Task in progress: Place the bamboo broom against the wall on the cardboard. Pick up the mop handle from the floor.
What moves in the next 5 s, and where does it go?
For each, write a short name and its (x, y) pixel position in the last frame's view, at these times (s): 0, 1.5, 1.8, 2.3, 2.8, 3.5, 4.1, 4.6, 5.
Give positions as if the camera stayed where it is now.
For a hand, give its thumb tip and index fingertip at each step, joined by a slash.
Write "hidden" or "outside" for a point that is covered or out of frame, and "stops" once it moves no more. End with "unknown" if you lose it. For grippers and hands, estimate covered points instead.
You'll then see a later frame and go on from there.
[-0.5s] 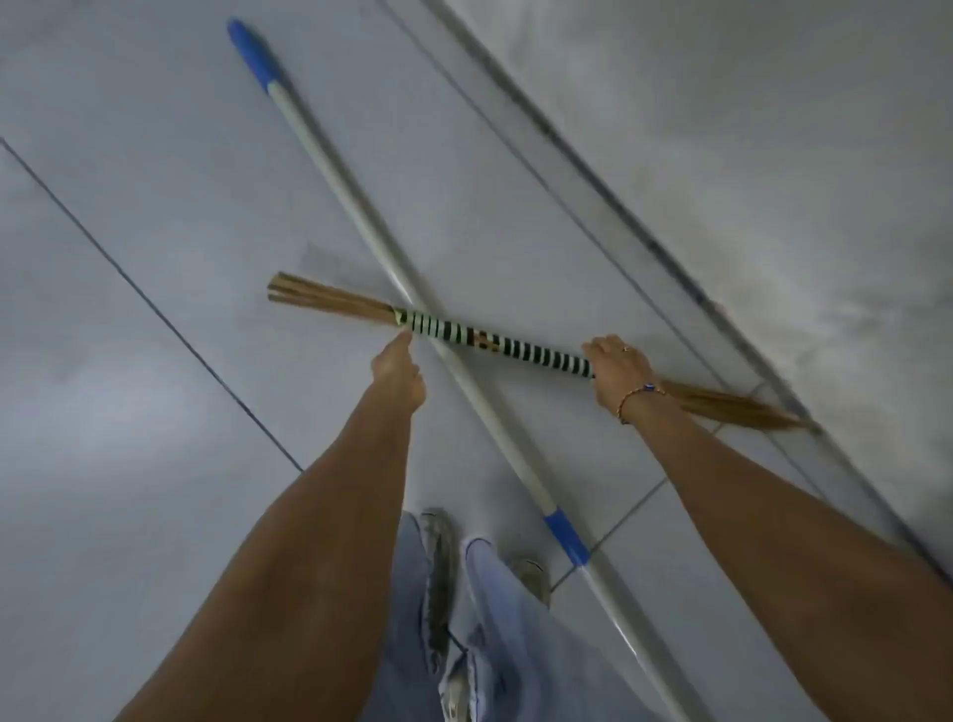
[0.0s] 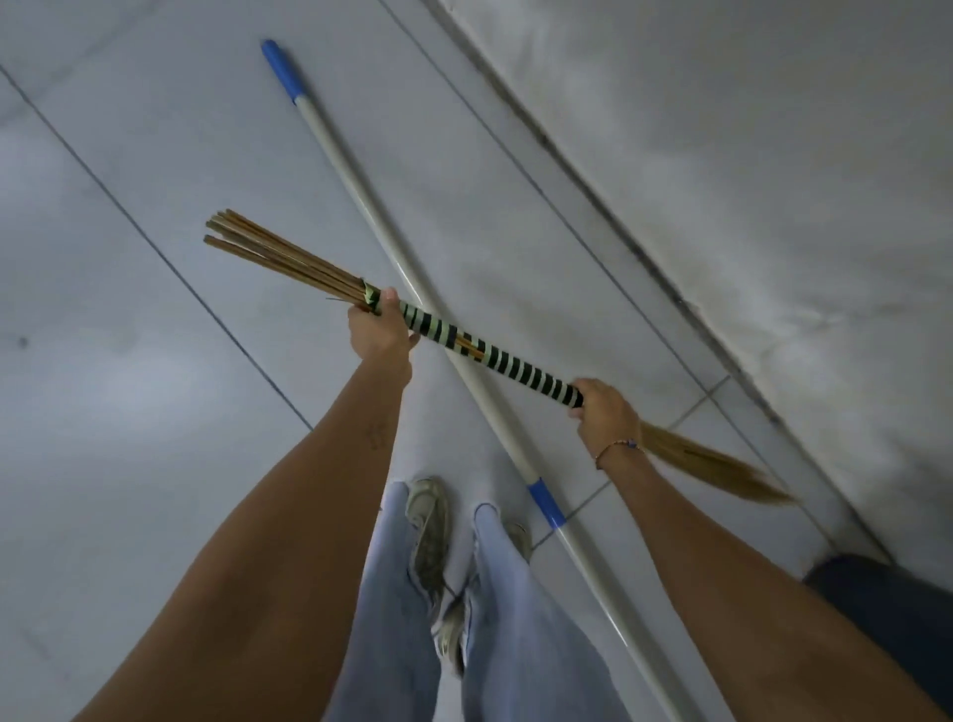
bamboo broom with striped grip: (484, 354) hidden hidden hidden outside outside outside stops

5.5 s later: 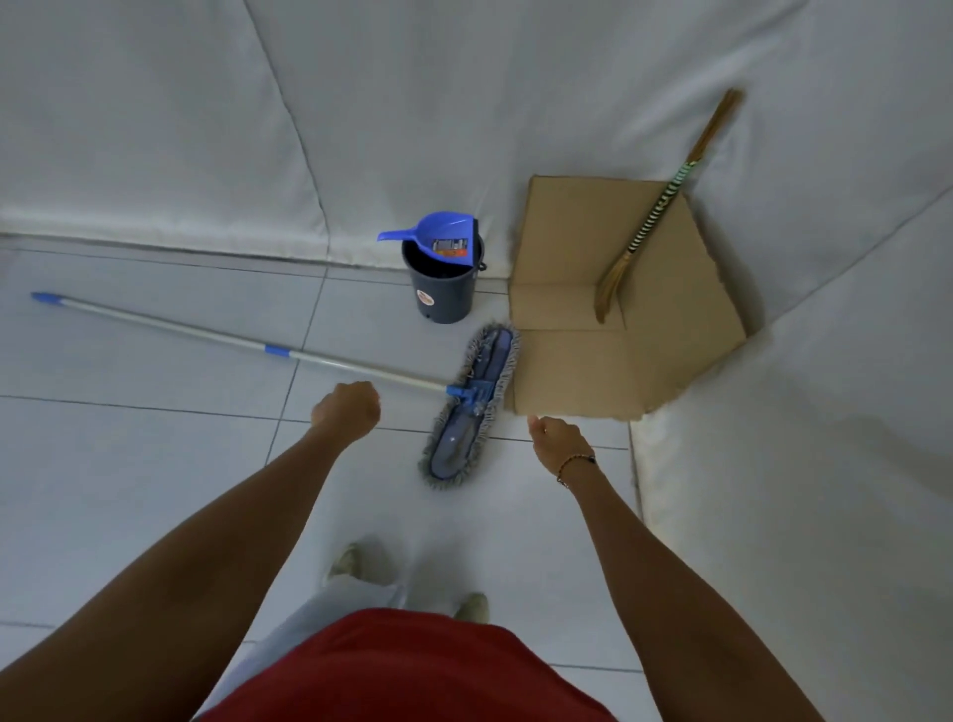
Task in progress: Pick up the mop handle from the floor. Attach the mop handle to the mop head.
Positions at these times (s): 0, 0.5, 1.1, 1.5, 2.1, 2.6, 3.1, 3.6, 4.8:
blue flat mop with long handle: (277, 351) (277, 351) (277, 351) (277, 351) (277, 347) (259, 255) (230, 138) (343, 149) (603, 116)
left hand: (362, 403)/(368, 410) (85, 416)/(104, 409) (28, 298)/(40, 300) (91, 265)/(101, 270) (224, 325)/(227, 328) (193, 198)/(192, 198) outside outside outside
right hand: (534, 415)/(538, 438) (286, 409)/(289, 417) (210, 317)/(218, 332) (218, 270)/(223, 282) (303, 358)/(310, 358) (293, 285)/(300, 288) (266, 205)/(268, 210) (349, 215)/(363, 216) (584, 172)/(588, 173)

